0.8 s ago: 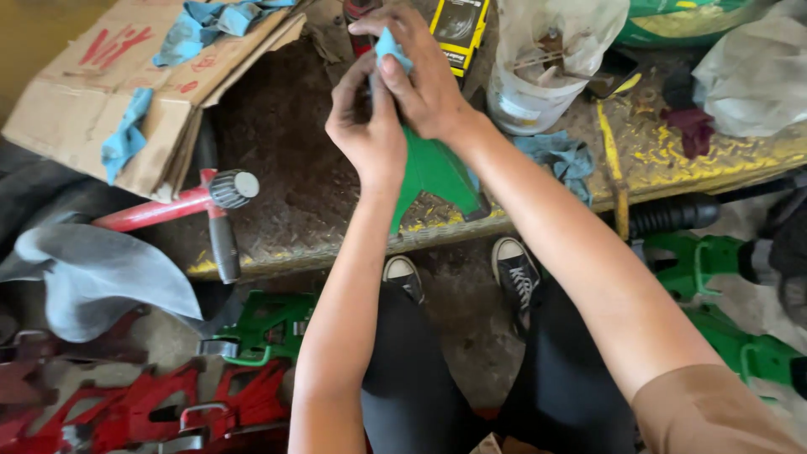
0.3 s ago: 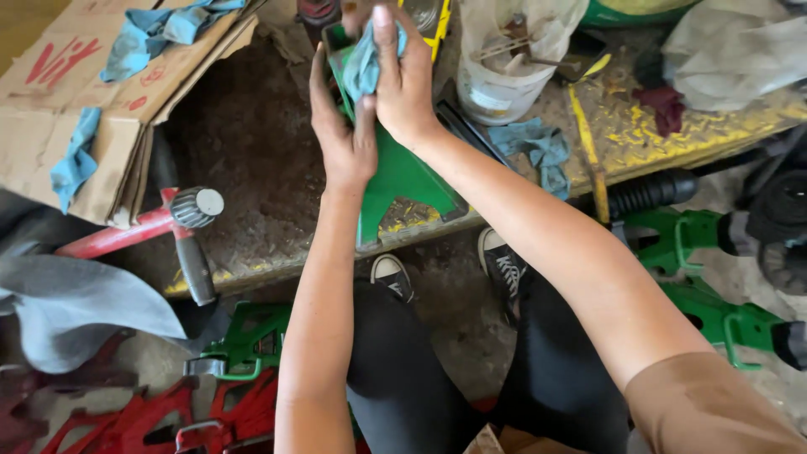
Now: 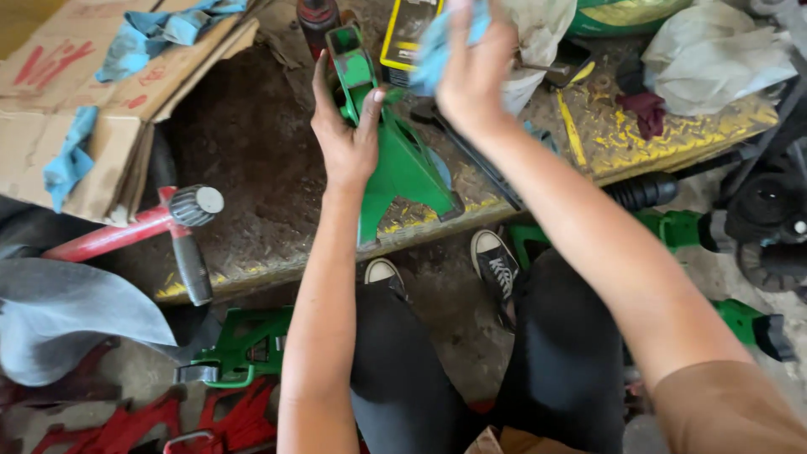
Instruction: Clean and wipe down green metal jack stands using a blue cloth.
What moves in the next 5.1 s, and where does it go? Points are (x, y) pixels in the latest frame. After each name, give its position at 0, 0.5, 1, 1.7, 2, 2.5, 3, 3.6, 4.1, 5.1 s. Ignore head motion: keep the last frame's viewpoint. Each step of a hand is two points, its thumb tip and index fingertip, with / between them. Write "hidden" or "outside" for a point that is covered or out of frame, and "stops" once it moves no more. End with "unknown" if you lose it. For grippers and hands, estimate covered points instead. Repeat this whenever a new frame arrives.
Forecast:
green metal jack stand: (393, 154) (377, 149) (362, 135) (313, 127) (346, 157) (372, 124) (368, 147) (368, 126) (337, 141) (349, 147)
blue cleaning cloth: (441, 44) (404, 137) (390, 133) (525, 41) (539, 80) (374, 226) (375, 221) (393, 244) (372, 238) (443, 136)
left hand: (379, 88)/(324, 49) (380, 92)/(336, 61) (339, 87)/(292, 71) (181, 136)/(240, 86) (218, 142)/(274, 86) (252, 147)/(299, 90) (254, 137)/(295, 72) (271, 102)/(309, 73) (224, 124)/(278, 76) (243, 120)/(283, 82)
right hand: (456, 4)/(436, 32) (407, 153)/(404, 136) (404, 159)/(391, 132) (539, 58)/(525, 37) (555, 97)/(575, 58) (396, 242)/(374, 231) (386, 232)/(384, 227) (399, 246)/(385, 244) (393, 252)/(374, 247) (452, 170)/(456, 165)

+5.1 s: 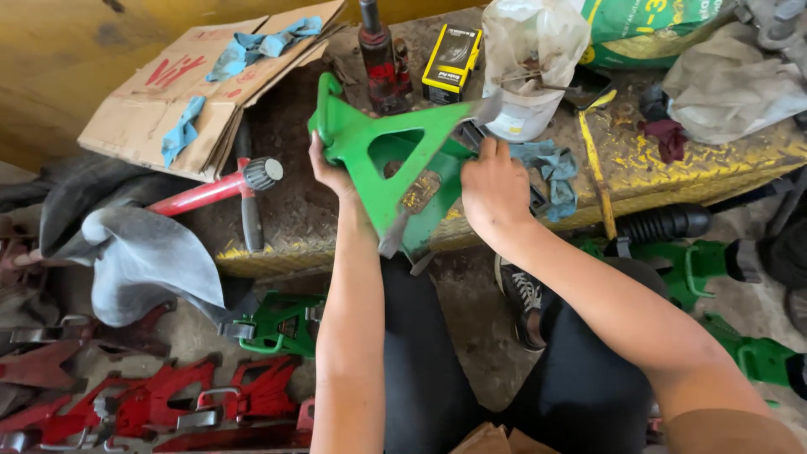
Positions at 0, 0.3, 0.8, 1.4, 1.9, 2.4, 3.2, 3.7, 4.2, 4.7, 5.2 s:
green metal jack stand: (393, 164) (392, 162) (403, 160) (393, 162) (394, 178) (387, 165) (405, 203) (388, 195) (378, 200) (396, 202) (388, 211)
blue cleaning cloth: (472, 159) (470, 167) (466, 163) (460, 156) (454, 136) hidden hidden hidden (350, 223) (349, 229) (347, 235)
left hand: (316, 134)/(350, 110) (312, 137)/(345, 108) (317, 138)/(361, 107) (308, 150)/(336, 111) (318, 196)/(336, 142) (314, 188)/(331, 140) (323, 186)/(348, 133) (312, 194)/(349, 128) (313, 193)/(348, 125) (317, 195)/(351, 124) (312, 203)/(346, 132)
right hand: (477, 188)/(482, 184) (482, 187)/(484, 184) (463, 179)/(457, 162) (481, 178)/(462, 156) (454, 163)/(456, 134) (432, 168)/(413, 146) (399, 220)/(391, 219) (402, 241)/(379, 218) (382, 247)/(362, 228) (346, 214)/(328, 188) (381, 267)/(371, 250)

